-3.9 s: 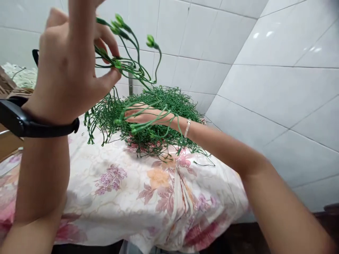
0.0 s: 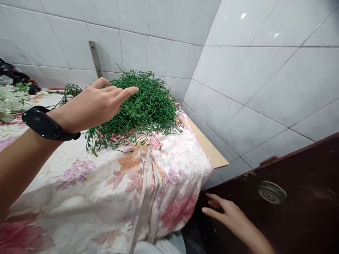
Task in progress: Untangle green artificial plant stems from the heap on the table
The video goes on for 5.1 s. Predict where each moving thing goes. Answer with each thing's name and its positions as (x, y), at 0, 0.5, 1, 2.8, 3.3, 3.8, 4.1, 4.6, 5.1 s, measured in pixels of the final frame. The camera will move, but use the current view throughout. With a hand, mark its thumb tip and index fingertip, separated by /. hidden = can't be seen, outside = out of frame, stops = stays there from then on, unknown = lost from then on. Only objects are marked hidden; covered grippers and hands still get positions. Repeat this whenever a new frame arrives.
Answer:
bunch of green artificial stems: (98, 135) (88, 142) (77, 152) hidden (97, 152) (94, 151) (91, 150) (89, 134) (107, 132)
left hand: (122, 102)/(138, 90) (120, 113)/(138, 102) (110, 116)/(129, 102) unknown

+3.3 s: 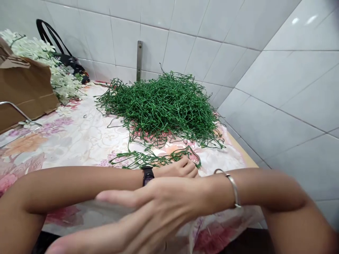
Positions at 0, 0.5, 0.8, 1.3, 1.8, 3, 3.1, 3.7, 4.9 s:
bunch of green artificial stems: (148, 158) (147, 156) (146, 155) (137, 132) (150, 132) (145, 136) (148, 140) (108, 135) (108, 135)

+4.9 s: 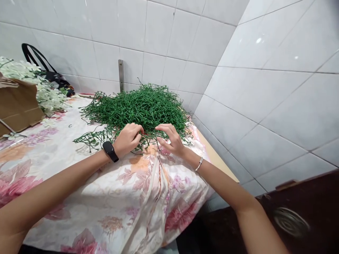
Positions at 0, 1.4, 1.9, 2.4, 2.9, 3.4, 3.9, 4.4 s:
branched green artificial stem: (146, 139) (150, 143) (143, 139) (143, 140) (145, 148) (152, 147) (155, 148) (148, 147)
left hand: (140, 133)/(143, 135) (154, 146)/(156, 141) (149, 135)/(149, 134) (147, 139)/(144, 138) (149, 148)/(145, 148) (151, 151)/(147, 152) (152, 153)/(151, 154) (147, 150)/(152, 147)
right hand: (160, 138)/(157, 131) (157, 142)/(155, 141) (156, 135)/(152, 137) (153, 136)/(148, 136) (148, 143)/(152, 149) (150, 138)/(159, 150) (151, 137)/(160, 148) (161, 128)/(168, 141)

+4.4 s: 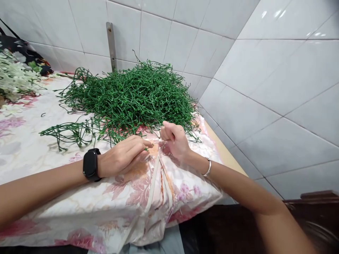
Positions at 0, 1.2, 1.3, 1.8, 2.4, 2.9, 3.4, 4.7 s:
branched green artificial stem: (147, 148) (143, 143) (143, 143) (143, 143) (137, 148) (143, 142) (144, 141) (144, 144)
left hand: (144, 153)/(152, 148) (141, 145)/(140, 135) (141, 146)/(140, 137) (141, 145)/(136, 138) (144, 156)/(139, 140) (140, 144)/(141, 140) (140, 143)/(142, 140) (140, 145)/(141, 145)
right hand: (164, 122)/(174, 139) (148, 144)/(149, 144) (149, 145)/(151, 146) (152, 135)/(158, 139) (149, 140)/(157, 138) (146, 146)/(150, 143) (146, 144)/(146, 138) (147, 145)/(143, 143)

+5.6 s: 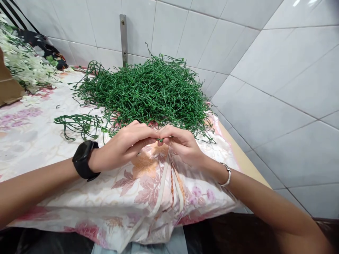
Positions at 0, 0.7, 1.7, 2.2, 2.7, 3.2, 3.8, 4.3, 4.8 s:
branched green artificial stem: (158, 141) (144, 152) (141, 154) (139, 156) (138, 150) (139, 148) (142, 154) (147, 159) (141, 160)
left hand: (152, 140)/(162, 139) (155, 145)/(158, 151) (156, 148)/(169, 136) (152, 151)/(166, 140) (152, 144)/(162, 133) (155, 141)/(164, 129) (152, 150)/(163, 144) (149, 159)/(165, 157) (150, 166)/(171, 162)
right hand: (164, 139)/(160, 143) (164, 148)/(162, 153) (168, 150)/(165, 155) (167, 152)/(166, 159) (164, 141)/(159, 145) (167, 133)/(162, 136) (168, 139)/(165, 146) (168, 152)/(167, 158) (193, 140)/(195, 154)

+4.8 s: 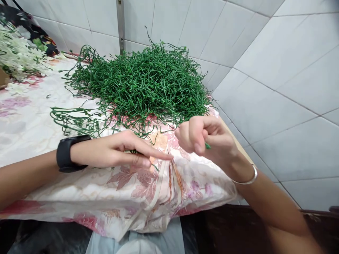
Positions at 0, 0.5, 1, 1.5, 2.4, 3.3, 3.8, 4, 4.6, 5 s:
branched green artificial stem: (139, 155) (143, 141) (146, 140) (145, 131) (144, 129) (134, 122) (121, 115) (116, 112) (132, 117) (140, 128)
left hand: (149, 161)/(171, 156) (146, 131)/(163, 108) (149, 135)/(167, 108) (147, 130)/(157, 115) (152, 130)/(148, 123) unknown
right hand: (197, 133)/(198, 148) (178, 113)/(172, 99) (154, 144)/(156, 137) (158, 131)/(155, 128) (157, 128)/(158, 125) (130, 104)/(144, 107) unknown

